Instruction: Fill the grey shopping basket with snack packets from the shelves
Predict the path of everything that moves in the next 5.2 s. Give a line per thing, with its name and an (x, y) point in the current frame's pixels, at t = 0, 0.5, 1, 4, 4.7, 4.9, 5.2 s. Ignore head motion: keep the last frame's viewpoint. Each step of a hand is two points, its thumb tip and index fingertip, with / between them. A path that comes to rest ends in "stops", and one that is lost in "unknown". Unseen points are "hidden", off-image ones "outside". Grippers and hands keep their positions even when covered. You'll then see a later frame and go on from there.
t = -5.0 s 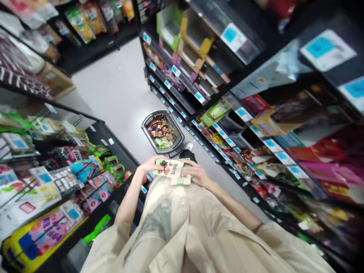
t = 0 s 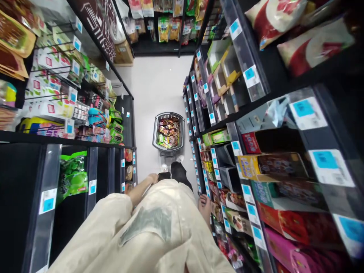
left hand: (161, 181)/(159, 178) (158, 162)/(153, 163) (155, 152)/(150, 146) (151, 140)/(149, 140) (150, 140)/(148, 140) (151, 141)/(149, 141) (154, 141)/(153, 141)
right hand: (201, 199)/(201, 195) (176, 150)/(175, 149) (170, 138)/(171, 133) (170, 128)/(170, 129) unknown

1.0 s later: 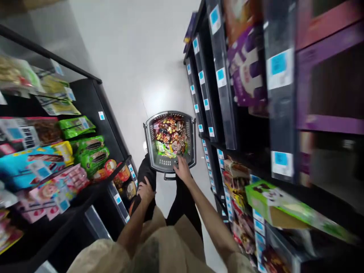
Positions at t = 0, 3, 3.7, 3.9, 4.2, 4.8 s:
bunch of dark red snack packets: hidden (166, 138) (169, 146) (171, 149) (178, 155) (180, 161)
left hand: (156, 190)/(146, 178) (146, 170)/(143, 168) (145, 170)/(142, 168) (146, 172)/(144, 169) (150, 172)/(149, 170) (167, 151)/(171, 151)
right hand: (175, 166)/(175, 155) (171, 134)/(170, 135) unknown

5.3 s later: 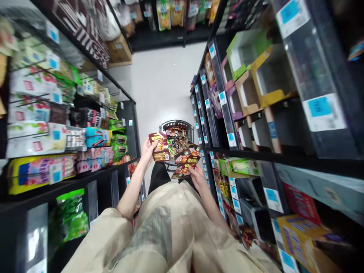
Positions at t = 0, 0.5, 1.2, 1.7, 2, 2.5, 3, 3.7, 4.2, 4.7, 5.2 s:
bunch of dark red snack packets: (187, 161) (181, 192) (170, 250) outside outside outside outside outside outside outside outside
dark red snack packet: (159, 146) (137, 182) (163, 225) (158, 250) (165, 249) (176, 247) (226, 241) outside (219, 269) outside hidden
black and white snack packet: hidden hidden hidden (166, 228) (180, 235) (200, 245) (244, 248) hidden hidden hidden hidden
left hand: (159, 140)/(155, 137) (134, 176)/(137, 163) (168, 240)/(172, 238) (170, 244)/(173, 234) unknown
right hand: (188, 167)/(190, 162) (179, 209)/(184, 194) outside/(172, 250) outside outside outside outside outside outside outside outside

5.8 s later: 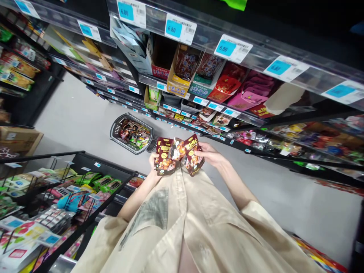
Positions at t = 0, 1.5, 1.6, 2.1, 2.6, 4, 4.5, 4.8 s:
bunch of dark red snack packets: (181, 155) (162, 149) (161, 150) (147, 152) (167, 162) (212, 150) (205, 138) (203, 133)
left hand: (160, 154)/(169, 147) (165, 158)/(162, 146) (165, 156)/(161, 143) (143, 149)/(149, 143) (167, 163)/(171, 154) (209, 153)/(202, 141) (203, 135)/(202, 123) (199, 131)/(201, 124)
right hand: (193, 153)/(189, 146) (176, 151)/(174, 151) (173, 154)/(172, 154) (178, 156)/(179, 151) (169, 159)/(176, 148) (214, 158)/(218, 139) (205, 142)/(216, 143) (202, 136)/(208, 127)

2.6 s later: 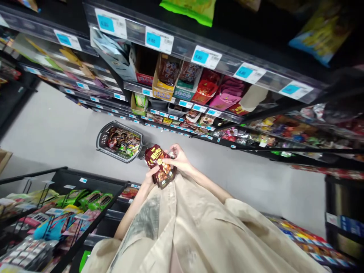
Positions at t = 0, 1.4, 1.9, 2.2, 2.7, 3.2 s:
bunch of dark red snack packets: (160, 165) (201, 148) (194, 138) (191, 133) (198, 131) (195, 138)
left hand: (160, 165)/(163, 157) (199, 151)/(191, 141) (191, 135)/(190, 124) (188, 132)/(189, 125) (198, 129)/(199, 122) (196, 136)/(197, 132)
right hand: (162, 161)/(168, 150) (204, 155)/(206, 138) (195, 142)/(204, 142) (191, 136)/(196, 127) (200, 132)/(202, 123) (198, 140)/(191, 133)

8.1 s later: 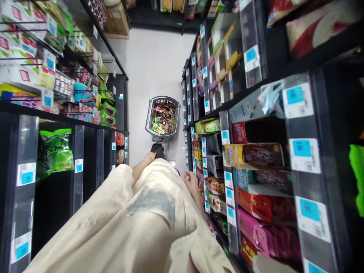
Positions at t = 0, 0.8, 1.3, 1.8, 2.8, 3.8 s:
left hand: (161, 149)/(160, 147) (148, 127)/(150, 128) (160, 128)/(161, 128) unknown
right hand: (187, 176)/(184, 173) (162, 132)/(161, 130) (167, 120)/(169, 117) (158, 125)/(157, 126) (157, 119)/(159, 120) (166, 119)/(166, 117)

